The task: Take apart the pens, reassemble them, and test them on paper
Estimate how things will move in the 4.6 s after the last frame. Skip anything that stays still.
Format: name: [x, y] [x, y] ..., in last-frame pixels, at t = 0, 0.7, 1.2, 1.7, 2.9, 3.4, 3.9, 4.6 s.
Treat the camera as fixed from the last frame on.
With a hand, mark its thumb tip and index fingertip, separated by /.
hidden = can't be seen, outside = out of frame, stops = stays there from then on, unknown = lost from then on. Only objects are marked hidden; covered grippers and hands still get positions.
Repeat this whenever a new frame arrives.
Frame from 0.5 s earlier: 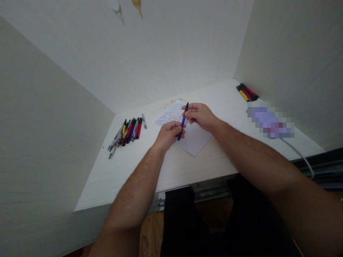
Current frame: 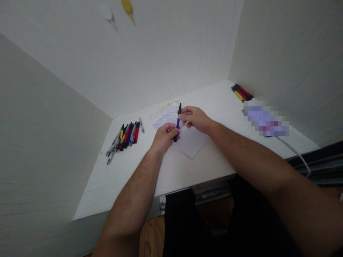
blue pen barrel: [177, 129] [177, 128] [178, 130] [175, 128] [178, 127] [178, 127] [179, 127] [180, 136]
black pen grip tip: [180, 109] [183, 110] [188, 102] [187, 119] [190, 124] stops
thin ink refill: hidden hidden [183, 115] [177, 112] [197, 106] [201, 124] [202, 128] [203, 129]
left hand: [180, 130]/[178, 129] [180, 130]/[179, 129] [180, 130]/[180, 129] [178, 128]/[177, 128] [178, 129]/[179, 129] [178, 129]/[179, 128] [178, 130]/[179, 129] [180, 136]/[183, 134]
right hand: [178, 118]/[179, 114] [180, 117]/[179, 113] [183, 102]/[184, 106] [188, 123]/[188, 121] [194, 100]/[197, 102] [193, 123]/[194, 123] [197, 128]/[196, 125] [198, 129]/[197, 128]

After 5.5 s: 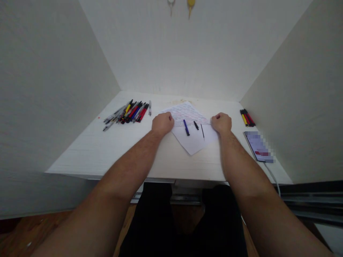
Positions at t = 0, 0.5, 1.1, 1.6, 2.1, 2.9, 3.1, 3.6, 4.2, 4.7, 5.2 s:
left hand: [171, 119]/[171, 120] [171, 119]/[168, 118] [163, 136]/[161, 135] [160, 147]/[158, 143] [160, 146]/[158, 143] [170, 128]/[171, 129] [179, 121]/[179, 122] [185, 123]/[182, 124] [189, 126]/[183, 128] [188, 127]/[183, 128] [185, 126]/[182, 128]
right hand: [214, 118]/[214, 120] [223, 123]/[221, 123] [228, 141]/[225, 140] [227, 150]/[224, 149] [222, 151]/[221, 148] [221, 134]/[220, 132] [212, 119]/[210, 120] [207, 118]/[206, 120] [201, 125]/[203, 128] [200, 129]/[202, 129] [202, 129]/[204, 129]

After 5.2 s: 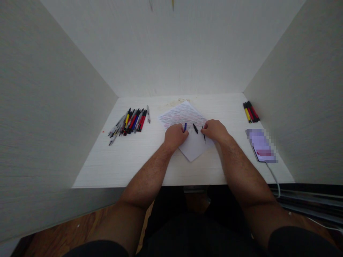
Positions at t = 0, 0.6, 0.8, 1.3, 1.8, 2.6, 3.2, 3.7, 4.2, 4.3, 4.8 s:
blue pen barrel: [185, 130] [186, 125] [185, 123] [191, 129] [192, 130] [193, 130] [192, 129] [188, 124] [190, 128] [188, 126] [179, 119]
thin ink refill: [204, 133] [205, 125] [206, 120] [210, 114] [212, 113] [203, 119] [201, 120] [193, 111] [214, 111] [219, 110] [193, 129]
left hand: [186, 131]/[183, 132] [186, 125]/[185, 129] [186, 123]/[186, 124] [191, 129]/[193, 130] [192, 130]/[194, 131] [192, 130]/[194, 131] [191, 130]/[193, 131] [187, 126]/[189, 126] [189, 128]/[191, 129] [187, 126]/[190, 127] [179, 120]/[181, 120]
right hand: [203, 130]/[205, 130] [205, 123]/[205, 124] [205, 117]/[207, 113] [215, 107]/[217, 110] [217, 107]/[219, 109] [205, 114]/[206, 114] [202, 115]/[202, 116] [194, 125]/[193, 124] [216, 107]/[217, 111] [219, 107]/[220, 110] [192, 130]/[192, 130]

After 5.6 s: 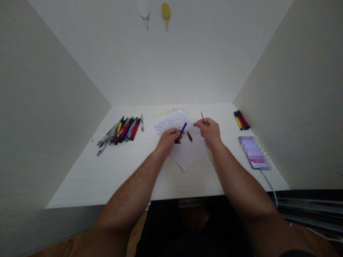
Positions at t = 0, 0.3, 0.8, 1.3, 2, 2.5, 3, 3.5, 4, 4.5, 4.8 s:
blue pen barrel: [181, 132] [186, 136] [186, 135] [186, 136] [185, 135] [186, 139] stops
thin ink refill: [204, 121] [201, 120] [198, 122] [198, 123] [203, 121] [203, 119] [200, 120] [195, 126] stops
left hand: [182, 133]/[184, 133] [186, 137]/[188, 137] [186, 136]/[187, 136] [186, 137]/[187, 137] [186, 137]/[184, 136] [186, 138]/[188, 139] stops
right hand: [196, 122]/[198, 124] [195, 122]/[195, 123] [193, 125]/[192, 124] [193, 125]/[192, 124] [200, 119]/[197, 122] [202, 117]/[201, 115] [199, 119]/[198, 117] [194, 124]/[196, 123] [193, 125]/[194, 126] [195, 124]/[199, 125] [193, 126]/[197, 126]

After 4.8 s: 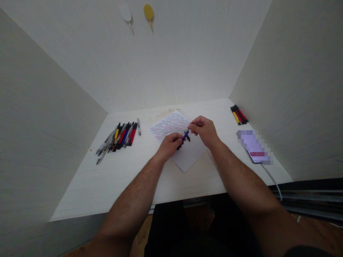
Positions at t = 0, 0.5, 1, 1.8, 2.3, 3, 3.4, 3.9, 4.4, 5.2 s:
blue pen barrel: [183, 140] [183, 139] [183, 139] [182, 139] [181, 138] [177, 141] [176, 138] [177, 137] [176, 136] [173, 137]
thin ink refill: [190, 128] [193, 126] [191, 128] [190, 128] [187, 129] [183, 126] [181, 126] [182, 126] [181, 125] [176, 122]
left hand: [183, 140]/[185, 141] [183, 139]/[184, 139] [182, 139]/[185, 139] [182, 139]/[184, 139] [184, 139]/[185, 140] [182, 136]/[183, 135] [181, 135]/[181, 136] [181, 135]/[181, 137] [181, 135]/[181, 136] [177, 132]/[177, 134]
right hand: [188, 126]/[193, 126] [194, 121]/[199, 121] [190, 124]/[196, 125] [189, 125]/[195, 126] [187, 127]/[192, 128] [190, 132]/[188, 128] [190, 138]/[187, 134] [191, 136]/[190, 136] stops

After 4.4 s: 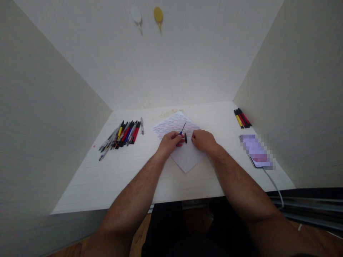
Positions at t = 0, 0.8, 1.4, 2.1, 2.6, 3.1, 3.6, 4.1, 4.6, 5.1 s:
blue pen barrel: [178, 136] [175, 137] [180, 138] [181, 138] [181, 138] [176, 139] [176, 139] [176, 139] [179, 142] [181, 144]
black pen grip tip: [185, 138] [185, 138] [185, 138] [185, 138] [185, 138] [185, 138] [193, 137] [195, 128] [196, 125] [198, 122]
right hand: [193, 137]/[194, 138] [193, 137]/[194, 138] [200, 120]/[199, 119] [196, 123]/[196, 121] [191, 128]/[192, 122] [193, 133]/[189, 132] [193, 132]/[193, 132] [195, 126]/[195, 125] [197, 123]/[198, 122] [200, 121]/[200, 119]

